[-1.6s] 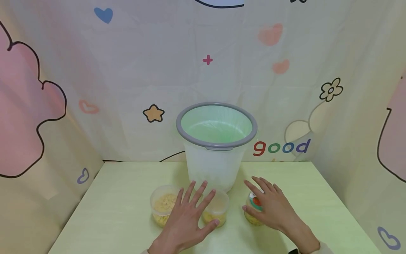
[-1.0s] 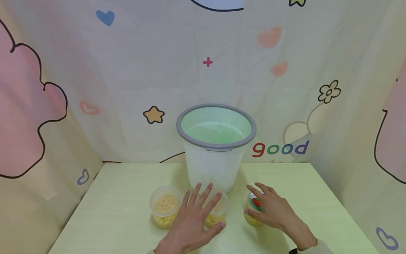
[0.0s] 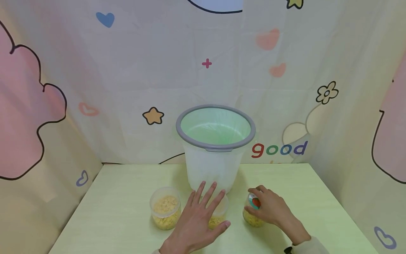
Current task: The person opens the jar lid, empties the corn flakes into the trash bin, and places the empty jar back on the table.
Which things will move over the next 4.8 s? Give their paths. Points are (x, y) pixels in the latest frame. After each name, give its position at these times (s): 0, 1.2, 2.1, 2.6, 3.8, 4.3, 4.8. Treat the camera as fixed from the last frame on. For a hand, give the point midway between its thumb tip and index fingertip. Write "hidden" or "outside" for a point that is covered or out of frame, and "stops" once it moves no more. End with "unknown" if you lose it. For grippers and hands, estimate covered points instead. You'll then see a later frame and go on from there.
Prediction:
clear plastic jar of corn flakes: (254, 214) (252, 193) (241, 186) (229, 189) (215, 194) (211, 194) (209, 194)
round jar lid with a colorful label: (257, 202) (260, 185) (255, 178) (239, 181) (226, 185) (224, 186) (225, 189)
right hand: (245, 195) (249, 178) (240, 170) (227, 173) (212, 176) (213, 174) (212, 180)

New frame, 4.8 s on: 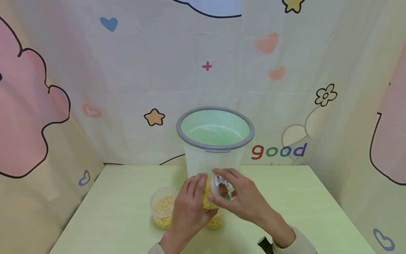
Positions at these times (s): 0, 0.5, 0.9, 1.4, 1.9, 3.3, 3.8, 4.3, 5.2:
right hand: (211, 180) (212, 184) (212, 186) (212, 194) (215, 183) (214, 195) (214, 196) (218, 173) (212, 193)

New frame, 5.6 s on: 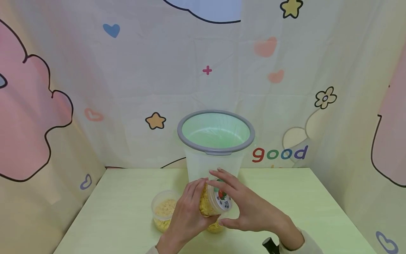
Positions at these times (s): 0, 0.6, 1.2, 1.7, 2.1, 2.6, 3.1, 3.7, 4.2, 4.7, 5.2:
clear plastic jar of corn flakes: (207, 199) (207, 197) (207, 197) (205, 199) (205, 199) (206, 197) (206, 198) (205, 197) (203, 195) (200, 193) (196, 193)
round jar lid with a colorful label: (221, 195) (222, 190) (222, 192) (219, 196) (219, 196) (221, 192) (222, 193) (225, 192) (240, 192) (249, 200) (256, 205)
left hand: (214, 193) (214, 191) (214, 191) (213, 192) (213, 192) (213, 192) (213, 192) (210, 190) (205, 189) (202, 188) (199, 189)
right hand: (214, 196) (215, 178) (212, 184) (213, 197) (213, 196) (214, 179) (211, 183) (215, 185) (229, 185) (237, 192) (244, 198)

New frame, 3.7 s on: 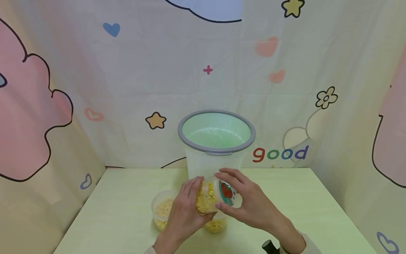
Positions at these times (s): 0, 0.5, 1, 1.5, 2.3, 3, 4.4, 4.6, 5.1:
clear plastic jar of corn flakes: (206, 197) (203, 195) (200, 193) (197, 193) (195, 193) (192, 193) (188, 191) (186, 189) (179, 184)
round jar lid with a colorful label: (226, 193) (241, 192) (250, 200) (257, 206) (259, 210) (258, 213) stops
left hand: (211, 191) (205, 190) (202, 188) (199, 189) (197, 189) (194, 189) (191, 187) (189, 186) (182, 179)
right hand: (216, 186) (230, 185) (237, 192) (244, 199) (248, 204) (247, 209) (244, 200) (242, 198) (241, 192)

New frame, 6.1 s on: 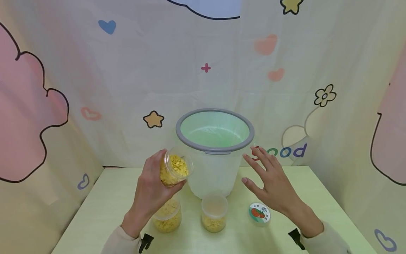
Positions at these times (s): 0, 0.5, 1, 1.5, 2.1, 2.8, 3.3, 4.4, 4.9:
clear plastic jar of corn flakes: (176, 168) (174, 157) (176, 145) (178, 134) (178, 123) (183, 116) (185, 113) (194, 110) (196, 110)
left hand: (178, 165) (177, 155) (178, 143) (180, 133) (180, 123) (184, 116) (186, 113) (195, 111) (197, 111)
right hand: (243, 165) (243, 149) (244, 133) (244, 124) (241, 121) (244, 120) (245, 123) stops

